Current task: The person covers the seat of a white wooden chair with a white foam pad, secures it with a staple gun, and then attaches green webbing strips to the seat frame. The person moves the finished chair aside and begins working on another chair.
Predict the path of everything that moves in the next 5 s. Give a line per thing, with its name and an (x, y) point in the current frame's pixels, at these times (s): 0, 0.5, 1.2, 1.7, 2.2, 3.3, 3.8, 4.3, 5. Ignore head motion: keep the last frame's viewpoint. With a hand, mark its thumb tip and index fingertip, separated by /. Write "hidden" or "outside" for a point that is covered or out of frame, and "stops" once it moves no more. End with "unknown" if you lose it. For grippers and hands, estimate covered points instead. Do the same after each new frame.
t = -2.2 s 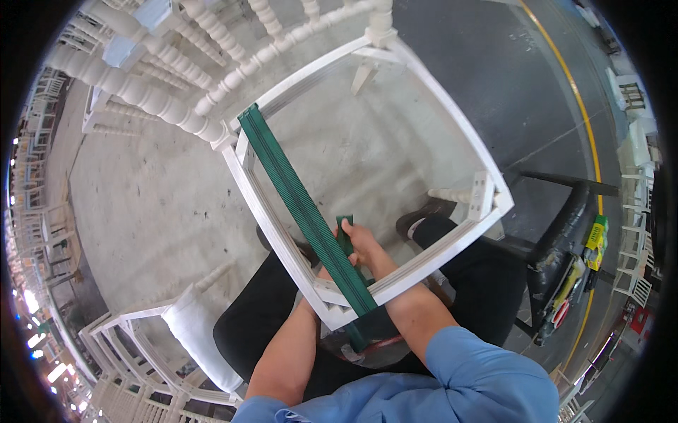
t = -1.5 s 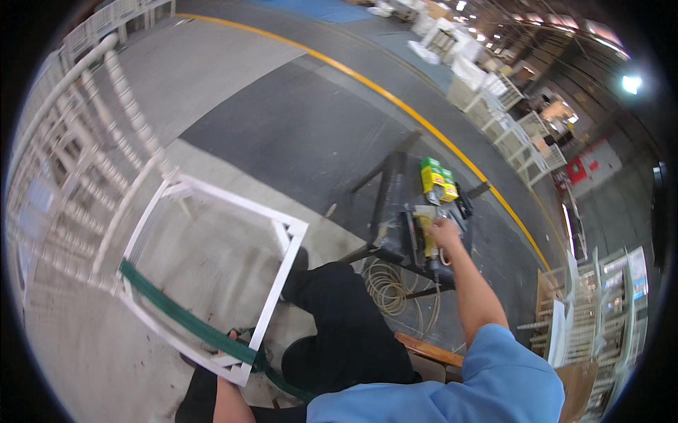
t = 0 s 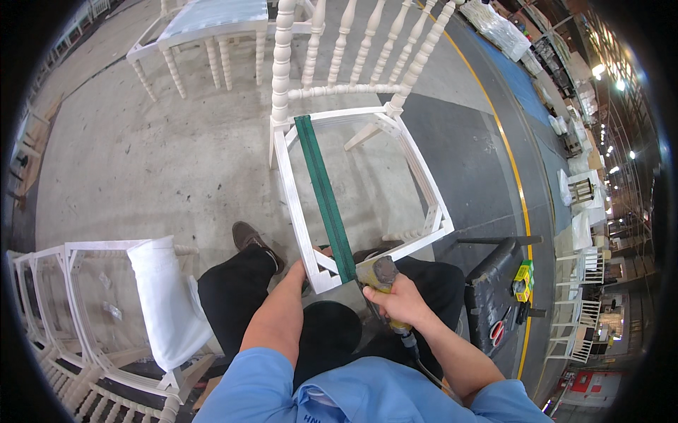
yellow pneumatic staple gun: (386, 290) (374, 295) (428, 300) (422, 303) (386, 291) (423, 291) (503, 301) stops
red-handled scissors: (499, 329) (499, 329) (499, 329) (499, 329) (499, 329) (499, 329) (499, 329) (499, 329) (506, 345)
green webbing strip: (325, 201) (326, 198) (310, 198) (323, 205) (323, 194) (325, 193) (310, 197) (300, 198) (327, 199)
left hand: (333, 242)/(333, 244) (332, 242)/(331, 243) (333, 292)/(321, 272) (350, 290)/(351, 294) (345, 245)/(351, 257) (345, 246)/(349, 257) (335, 281)/(328, 270) (327, 288)/(321, 273) (338, 282)/(346, 281)
right hand: (364, 290)/(370, 285) (354, 298)/(360, 293) (409, 296)/(405, 296) (402, 301)/(398, 301) (365, 286)/(367, 283) (407, 290)/(405, 286) (507, 284)/(500, 285) (495, 298)/(494, 302) (500, 335)/(500, 331)

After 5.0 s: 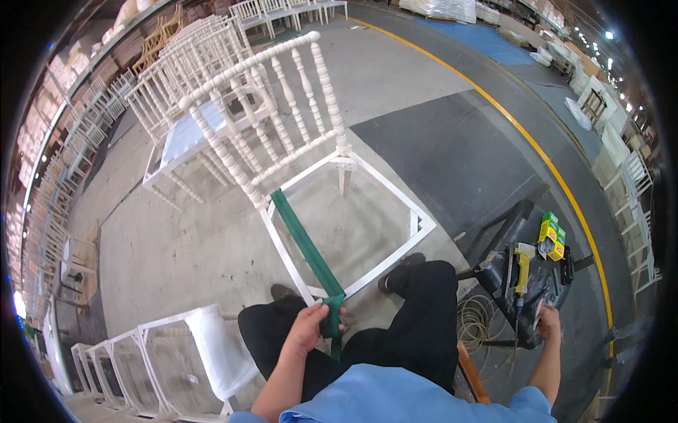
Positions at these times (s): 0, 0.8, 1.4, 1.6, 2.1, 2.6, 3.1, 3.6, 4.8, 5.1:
white wooden chair frame: (307, 180) (307, 180) (307, 180) (307, 180) (312, 176) (301, 181) (288, 190) (281, 201) stops
red-handled scissors: (540, 315) (359, 295) (497, 284) (528, 304) (523, 299) stops
green webbing strip: (307, 247) (296, 246) (266, 267) stops
long green webbing strip: hidden hidden (344, 305) (351, 305) (357, 293) (360, 298) (337, 319) (334, 266) (355, 298) (351, 300)
left hand: (325, 307)/(336, 306) (306, 303)/(315, 296) (350, 294)/(348, 284) (363, 300)/(359, 290) (353, 311)/(351, 303) (358, 317)/(354, 311) (343, 339)/(331, 330) (328, 266)/(330, 264) (350, 295)/(355, 292) (348, 299)/(342, 292)
right hand: (529, 308)/(531, 304) (360, 300)/(349, 287) (490, 286)/(503, 278) (527, 304)/(535, 300) (401, 215)/(409, 207) (390, 212)/(400, 205) (377, 240)/(385, 234) (354, 300)/(345, 297) (363, 290)/(359, 281) (361, 291)/(357, 285)

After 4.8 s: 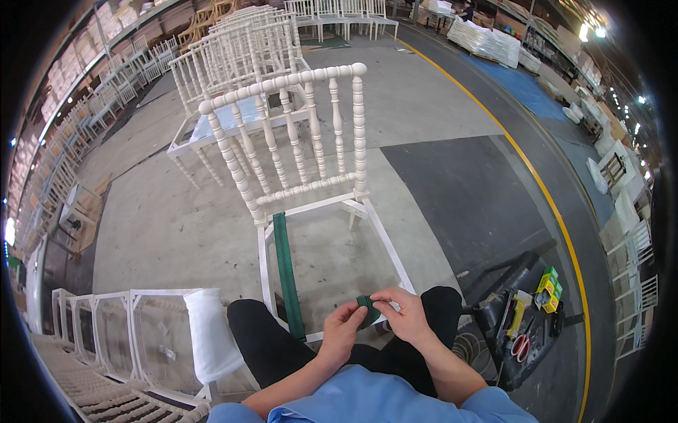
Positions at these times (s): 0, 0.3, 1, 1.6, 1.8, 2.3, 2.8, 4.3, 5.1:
yellow pneumatic staple gun: (517, 313) (517, 313) (517, 313) (517, 313) (517, 313) (517, 313) (517, 313) (394, 214) (360, 204)
long green webbing strip: (367, 311) (363, 312) (353, 270) (358, 268) (359, 265) (362, 263) (359, 266) (362, 262) (363, 262)
left hand: (363, 307)/(368, 305) (361, 310)/(356, 303) (322, 216)/(322, 218) (336, 200)/(335, 203) (341, 200)/(338, 203) (343, 207)/(340, 200) (343, 218)/(341, 199) stops
right hand: (376, 304)/(374, 296) (374, 305)/(372, 300) (391, 321)/(397, 296) (367, 247)/(367, 235) (352, 216)/(350, 201) (356, 212)/(352, 201) (351, 209)/(346, 199) (382, 207)/(389, 214) (349, 198)/(354, 202)

